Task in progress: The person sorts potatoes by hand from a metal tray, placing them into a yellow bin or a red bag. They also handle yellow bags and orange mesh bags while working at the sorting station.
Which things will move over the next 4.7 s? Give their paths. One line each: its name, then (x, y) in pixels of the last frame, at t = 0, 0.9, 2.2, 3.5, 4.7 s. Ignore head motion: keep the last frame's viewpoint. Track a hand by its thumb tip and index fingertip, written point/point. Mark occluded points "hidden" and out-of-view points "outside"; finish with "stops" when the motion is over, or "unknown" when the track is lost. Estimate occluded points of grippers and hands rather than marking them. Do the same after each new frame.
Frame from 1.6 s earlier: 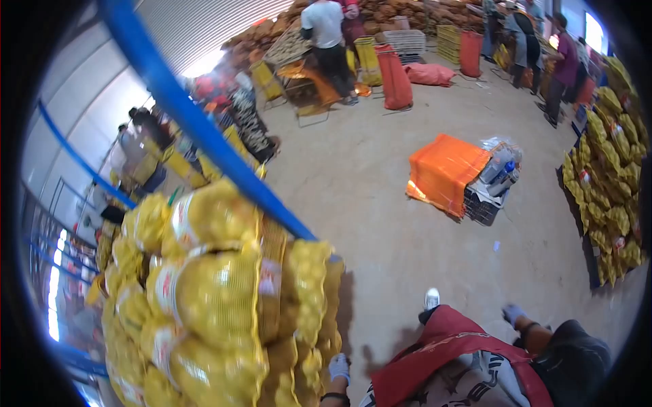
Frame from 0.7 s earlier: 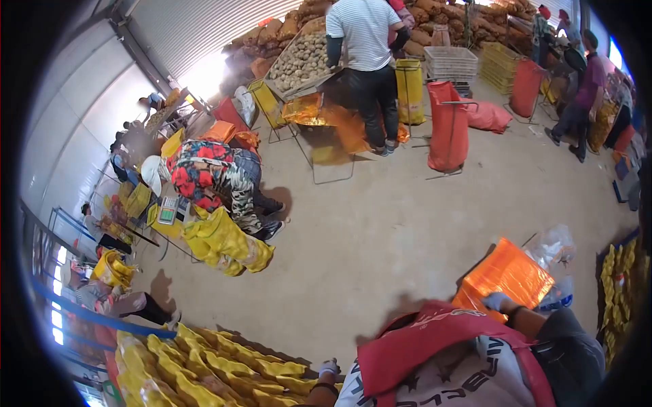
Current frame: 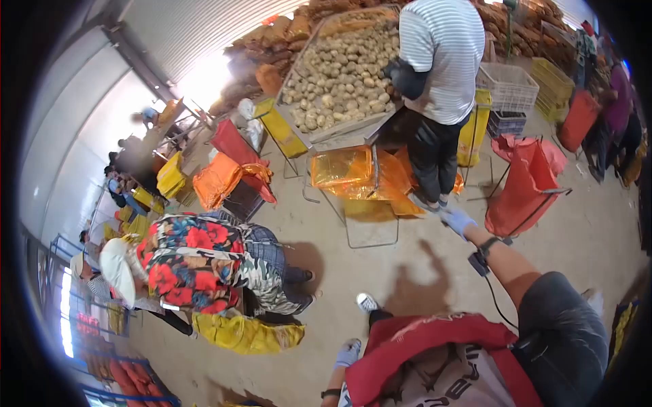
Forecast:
left hand: (358, 340)/(359, 340) (315, 134)/(311, 130) (302, 126)/(305, 123) (305, 100)/(308, 108) (291, 92)/(297, 91)
right hand: (442, 215)/(443, 220) (360, 191)/(360, 194) (326, 120)/(332, 117) (294, 102)/(304, 98) (281, 95)/(287, 86)

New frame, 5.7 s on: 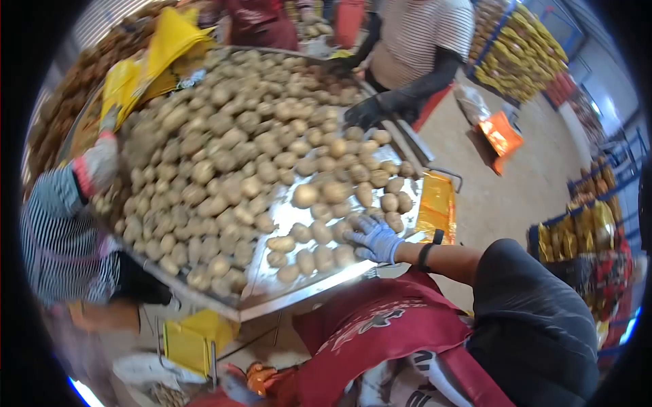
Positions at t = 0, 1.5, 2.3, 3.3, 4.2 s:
large round pale potato: (305, 195) (305, 195) (342, 218) (311, 209) (311, 209)
rough oblong potato: (281, 243) (281, 243) (281, 243) (281, 243) (333, 230)
slender tan potato: (306, 263) (306, 263) (306, 263) hidden (359, 229)
left hand: (226, 378)/(221, 373) (347, 223)/(336, 213) (354, 214)/(335, 200) (335, 228)/(332, 226) (329, 223)/(347, 206)
right hand: (361, 248)/(349, 231) (349, 182)/(341, 172) (364, 166)/(356, 151) (360, 214)/(347, 201) (390, 206)/(382, 196)

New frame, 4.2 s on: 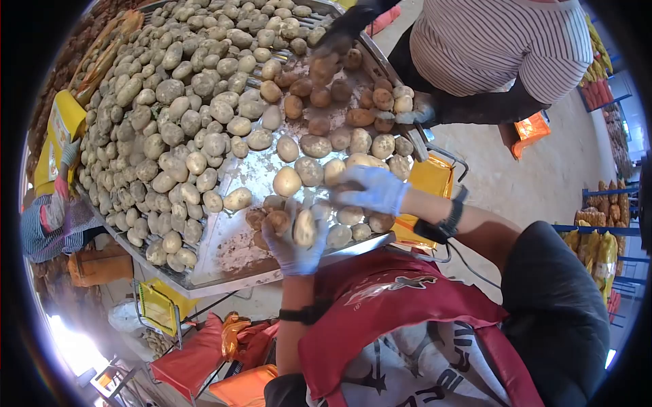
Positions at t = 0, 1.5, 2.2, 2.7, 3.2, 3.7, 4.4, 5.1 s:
rough oblong potato: (277, 223) (203, 394) hidden hidden hidden hidden hidden hidden
slender tan potato: (304, 228) (215, 404) hidden hidden hidden hidden hidden hidden
left hand: (263, 221)/(290, 201) outside/(199, 399) (226, 359)/(228, 355) (302, 232)/(268, 215) (310, 227)/(286, 203) (287, 212)/(271, 204) (301, 185)/(296, 179) (299, 215)/(311, 213)
right hand: (347, 207)/(341, 189) (191, 363)/(192, 361) (230, 290)/(216, 279) (357, 194)/(345, 169) (342, 174)/(327, 158) (307, 182)/(294, 169) (317, 171)/(315, 165) (370, 152)/(357, 129)

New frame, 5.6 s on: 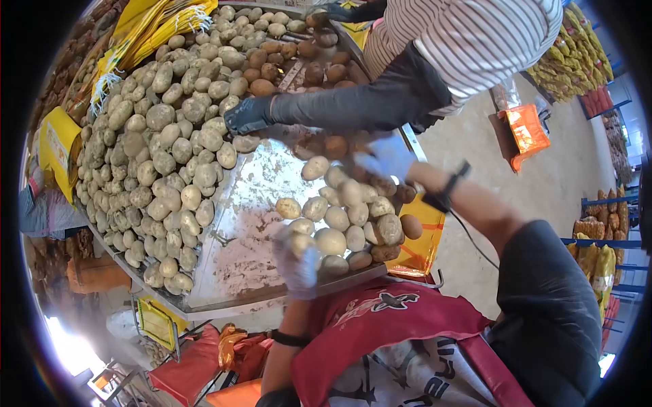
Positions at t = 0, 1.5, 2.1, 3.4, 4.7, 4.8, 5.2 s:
long pale potato: hidden (357, 250) (302, 269) (211, 293) (217, 299) (198, 308) (144, 339)
left hand: (302, 239)/(293, 227) (343, 244)/(340, 235) (292, 263)/(287, 249) (192, 278)/(199, 273) (224, 304)/(204, 288) (200, 318)/(186, 303) (130, 326)/(124, 327)
right hand: (360, 172)/(355, 148) (342, 226)/(325, 208) (315, 229)/(302, 218) (254, 220)/(249, 202) (195, 286)/(195, 282) (182, 275)/(181, 269) (169, 234)/(168, 218)

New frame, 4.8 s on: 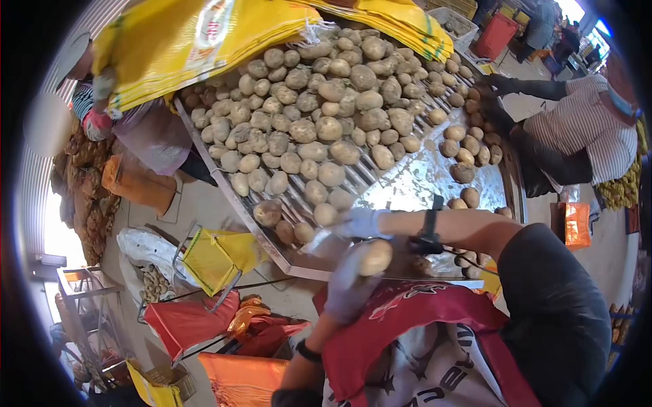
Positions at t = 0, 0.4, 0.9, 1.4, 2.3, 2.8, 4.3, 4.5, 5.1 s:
long pale potato: (374, 258) (206, 273) hidden hidden hidden hidden hidden hidden hidden
large oval potato: (344, 153) (344, 153) (344, 152) (383, 182) (340, 221) (344, 243) hidden hidden hidden
round tan potato: (326, 214) (326, 214) (333, 211) (348, 228) (169, 306) (128, 320) hidden hidden hidden
oval tan potato: hidden hidden hidden hidden hidden hidden (262, 263) (196, 263) hidden
round tan potato: hidden hidden hidden hidden hidden hidden (272, 290) (210, 271) hidden
mottled potato: hidden hidden hidden hidden hidden hidden (299, 160) (294, 135) (311, 204)
left hand: (367, 269)/(358, 250) (196, 251)/(183, 249) (340, 214)/(333, 201) (333, 203)/(352, 198) (352, 236)/(339, 215) (114, 316)/(120, 309) (243, 264)/(260, 253) (191, 260)/(198, 256) (291, 197)/(299, 187)
right hand: (344, 223)/(338, 218) (337, 180)/(338, 166) (350, 161)/(354, 148) (390, 206)/(372, 164) (361, 229)/(350, 203) (321, 226)/(317, 219) (287, 235)/(287, 229) (298, 154)/(297, 134) (336, 155)/(323, 139)

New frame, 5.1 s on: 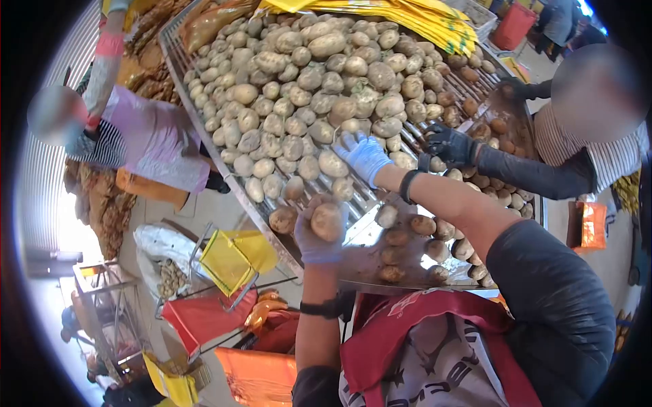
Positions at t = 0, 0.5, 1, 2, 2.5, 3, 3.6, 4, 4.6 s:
mottled potato: (327, 221) (347, 249) hidden hidden (409, 291) hidden hidden hidden hidden
large pale oval potato: (333, 164) (333, 164) (355, 214) (380, 248) (401, 247) (431, 266) hidden hidden hidden
left hand: (306, 212)/(315, 201) (346, 230)/(347, 213) (370, 232)/(351, 211) (400, 259)/(387, 241) (420, 272)/(423, 251) (440, 283)/(441, 255) (439, 287)/(430, 284) (437, 285)/(429, 285) (410, 233)/(423, 233)
right hand: (354, 161)/(339, 143) (346, 171)/(338, 156) (363, 228)/(357, 198) (371, 236)/(377, 233) (443, 243)/(437, 237) (448, 289)/(450, 257) (451, 291)/(455, 259) (479, 284)/(478, 256) (405, 206)/(405, 202)

